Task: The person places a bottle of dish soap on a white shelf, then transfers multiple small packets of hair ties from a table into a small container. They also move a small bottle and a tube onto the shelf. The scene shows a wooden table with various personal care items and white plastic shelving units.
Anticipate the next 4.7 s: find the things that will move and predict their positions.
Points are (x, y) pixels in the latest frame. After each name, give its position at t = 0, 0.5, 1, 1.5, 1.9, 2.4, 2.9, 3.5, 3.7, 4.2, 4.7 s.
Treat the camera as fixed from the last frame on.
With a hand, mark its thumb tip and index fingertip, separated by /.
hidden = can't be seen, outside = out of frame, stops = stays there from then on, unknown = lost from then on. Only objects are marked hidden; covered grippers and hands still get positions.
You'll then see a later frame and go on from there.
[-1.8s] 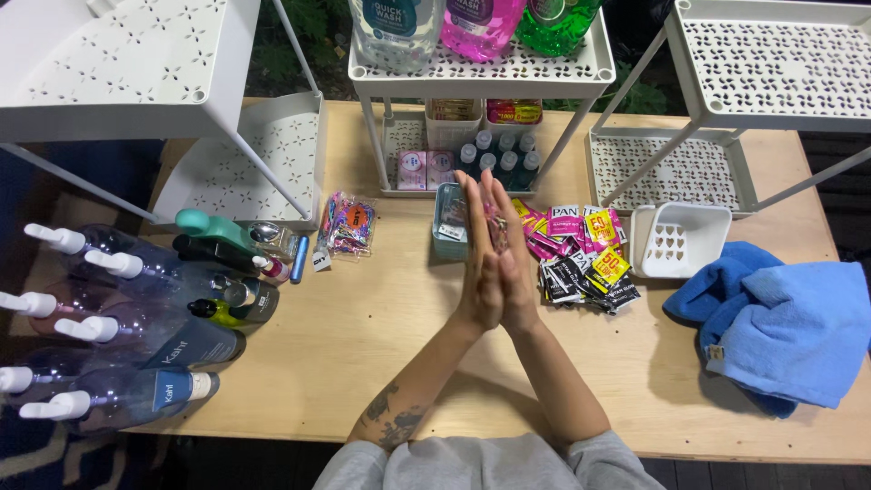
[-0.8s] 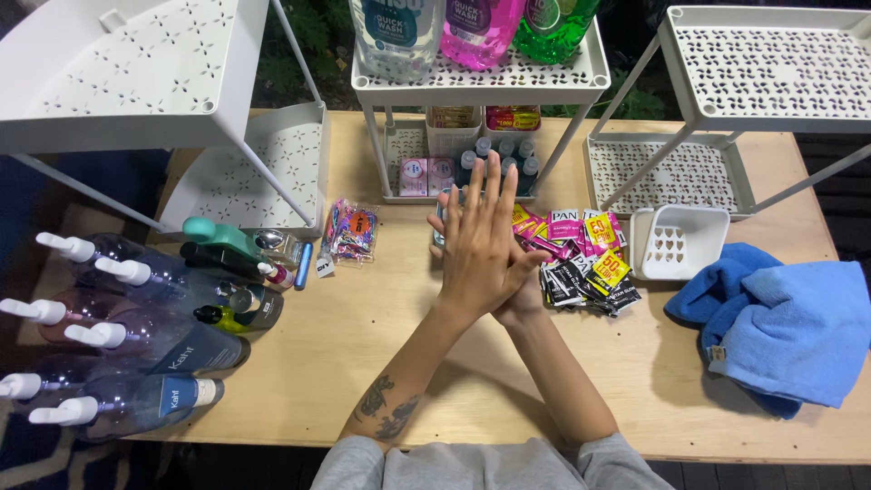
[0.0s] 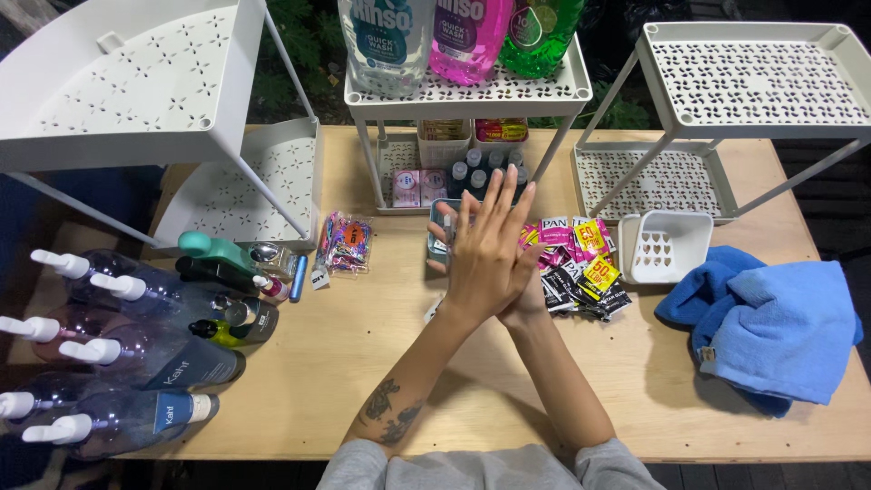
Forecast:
clear packet of colorful hair ties: hidden (518, 223) (481, 226) (446, 229) (448, 218) (467, 237) (500, 224) (494, 223) (492, 223) (493, 241) (483, 233)
left hand: (547, 249)/(529, 186) (555, 315)/(538, 233) (473, 224)/(476, 179) (407, 195)/(449, 170) (439, 211)/(456, 179) (449, 231)/(451, 180) (559, 321)/(522, 226) (553, 264)/(522, 184) (553, 289)/(527, 205) (469, 233)/(448, 191) (467, 228)/(497, 207)
right hand: (535, 230)/(471, 195) (558, 202)/(517, 170) (494, 255)/(486, 188) (450, 320)/(435, 285) (450, 255)/(437, 202) (491, 249)/(484, 193) (540, 208)/(502, 180) (525, 228)/(491, 195) (531, 216)/(490, 187) (512, 220)/(489, 205) (460, 247)/(459, 197)

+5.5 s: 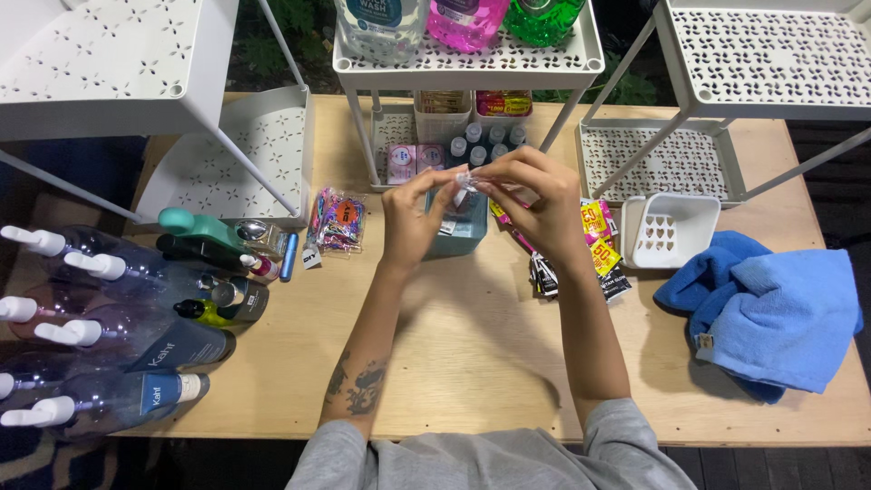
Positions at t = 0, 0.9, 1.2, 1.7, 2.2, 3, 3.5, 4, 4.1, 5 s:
clear packet of colorful hair ties: (340, 220) (340, 220) (340, 220) (325, 220) (297, 223) (375, 189) (489, 185) (444, 202) (422, 187) (523, 203)
left hand: (458, 188)/(460, 178) (443, 201)/(439, 188) (437, 199)/(436, 186) (347, 208)/(340, 192) (306, 239)/(294, 216) (374, 215)/(365, 183) (543, 285)/(505, 192) (465, 211)/(445, 147) (424, 194)/(431, 145) (543, 292)/(530, 220)
right hand: (480, 187)/(480, 175) (469, 204)/(459, 189) (464, 199)/(455, 185) (365, 218)/(358, 210) (332, 232)/(319, 223) (413, 195)/(399, 183) (531, 185)/(496, 155) (477, 258)/(466, 166) (457, 277)/(434, 193) (568, 185)/(528, 152)

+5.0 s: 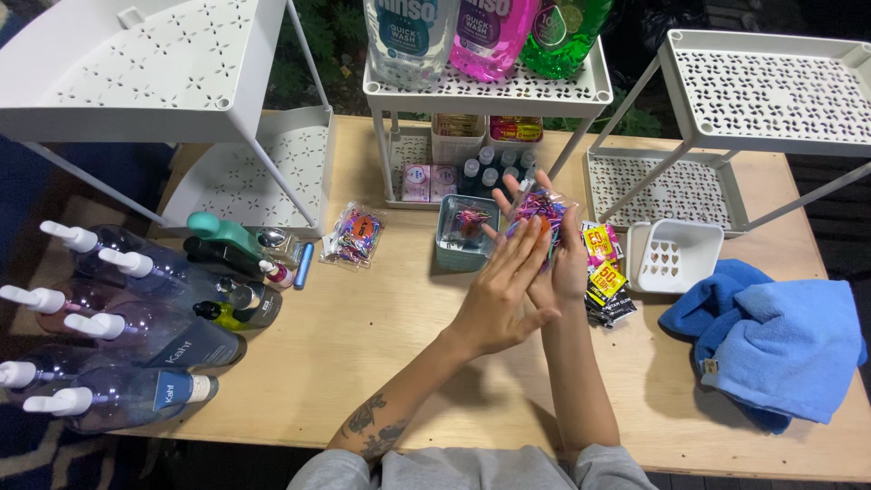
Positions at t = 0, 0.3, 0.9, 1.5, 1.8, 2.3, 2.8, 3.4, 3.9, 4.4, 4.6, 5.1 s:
clear packet of colorful hair ties: (538, 220) (519, 245) (493, 240) (503, 257) (521, 247) (531, 249) (513, 242) (488, 232) (548, 226) (557, 230) (561, 232) (511, 263)
left hand: (553, 309)/(541, 240) (488, 245)/(476, 196) (473, 223)/(515, 195) (494, 241)/(515, 213) (473, 234)/(476, 203) (569, 297)/(555, 215) (518, 264)/(507, 197) (480, 249)/(474, 181) (571, 305)/(554, 235) (573, 302)/(555, 212) (583, 334)/(585, 259) (512, 264)/(524, 202)
right hand: (579, 207)/(540, 175) (547, 215)/(518, 194) (487, 252)/(489, 197) (509, 255)/(489, 233) (530, 242)/(516, 209) (570, 220)/(532, 191) (541, 281)/(519, 198) (494, 264)/(500, 199) (589, 217)/(562, 178) (541, 236)/(510, 197) (615, 223)/(576, 180) (533, 234)/(522, 216)

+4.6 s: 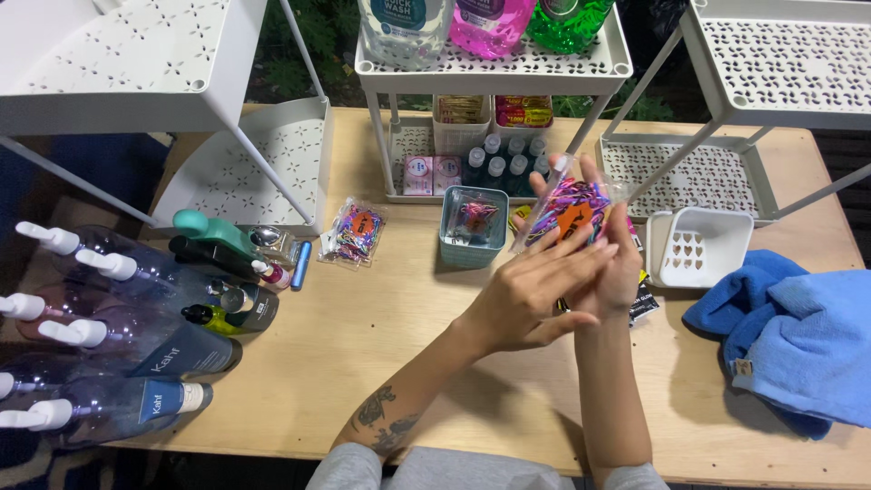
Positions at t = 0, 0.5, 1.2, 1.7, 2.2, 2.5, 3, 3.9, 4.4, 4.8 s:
clear packet of colorful hair ties: (572, 215) (518, 249) (507, 243) (530, 215) (499, 217) (517, 194) (549, 166) (487, 215) (504, 197) (473, 207)
left hand: (595, 321)/(598, 243) (519, 248)/(532, 185) (489, 214)/(517, 183) (453, 183)/(457, 158) (521, 208)/(489, 142) (534, 236)/(510, 158) (509, 240)/(504, 199) (486, 226)/(483, 173) (500, 202)/(473, 146) (461, 195)/(457, 176)
right hand: (629, 204)/(587, 160) (541, 217)/(530, 199) (561, 199)/(581, 148) (531, 224)/(538, 202) (511, 222)/(503, 217) (531, 196)/(521, 170) (590, 169)/(572, 147) (539, 170)/(536, 120) (530, 169)/(496, 152) (472, 194)/(470, 184)

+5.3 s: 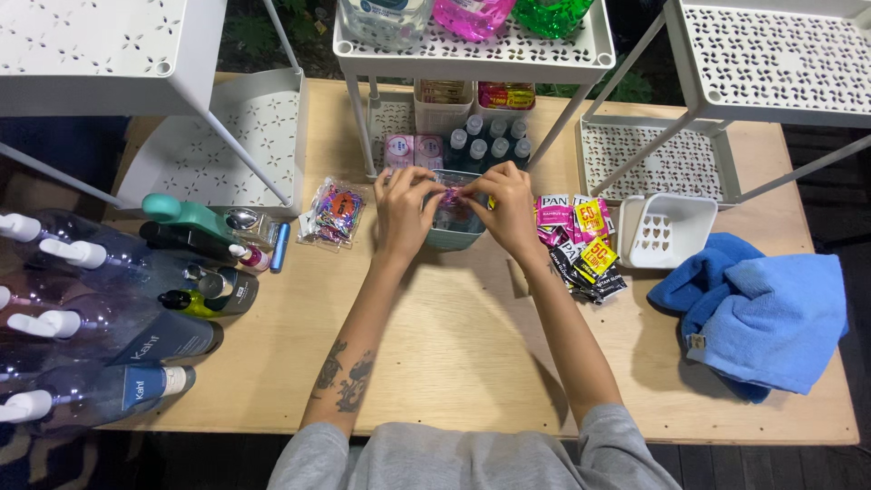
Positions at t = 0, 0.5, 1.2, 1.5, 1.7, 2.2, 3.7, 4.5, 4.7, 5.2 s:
clear packet of colorful hair ties: (335, 212) (335, 212) (323, 211) (320, 212) (312, 205) (490, 186) (468, 183) (427, 201) (452, 211) (429, 193)
left hand: (441, 195)/(442, 190) (428, 198)/(429, 178) (324, 235)/(298, 210) (316, 230)/(298, 200) (302, 228)/(286, 202) (459, 221)/(452, 196) (443, 188)/(468, 143) (380, 177)/(411, 131) (424, 199)/(450, 157) (408, 199)/(412, 144)
right hand: (463, 201)/(466, 192) (450, 193)/(449, 181) (338, 252)/(336, 213) (335, 253)/(330, 213) (325, 254)/(320, 197) (493, 173)/(486, 139) (450, 264)/(461, 189) (467, 217)/(470, 186) (470, 199)/(469, 190) (437, 240)/(427, 226)

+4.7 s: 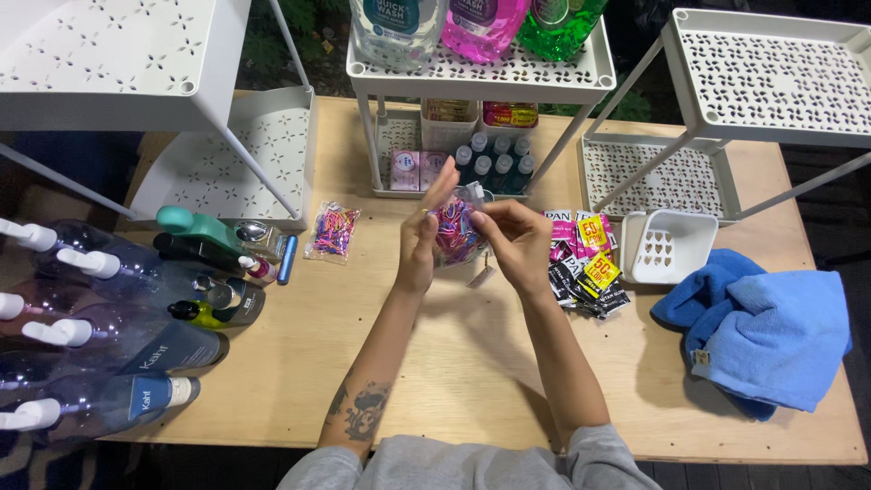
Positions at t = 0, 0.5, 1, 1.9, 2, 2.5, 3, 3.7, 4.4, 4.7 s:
clear packet of colorful hair ties: (457, 226) (436, 208) (467, 227) (515, 202) (519, 205) (457, 185) (458, 186) (516, 198) (523, 210) (501, 188)
left hand: (432, 215)/(456, 174) (416, 214)/(420, 161) (458, 213)/(467, 173) (545, 291)/(529, 223) (522, 264)/(533, 228) (438, 193)/(457, 152) (460, 194)/(462, 147) (529, 292)/(523, 232) (482, 207)/(459, 129) (437, 189)/(457, 195)
right hand: (475, 215)/(474, 206) (443, 254)/(434, 240) (465, 214)/(486, 163) (555, 194)/(512, 172) (563, 190)/(518, 167) (464, 290)/(455, 210) (472, 223)/(475, 156) (556, 181)/(510, 148) (569, 195)/(518, 161) (526, 173)/(509, 166)

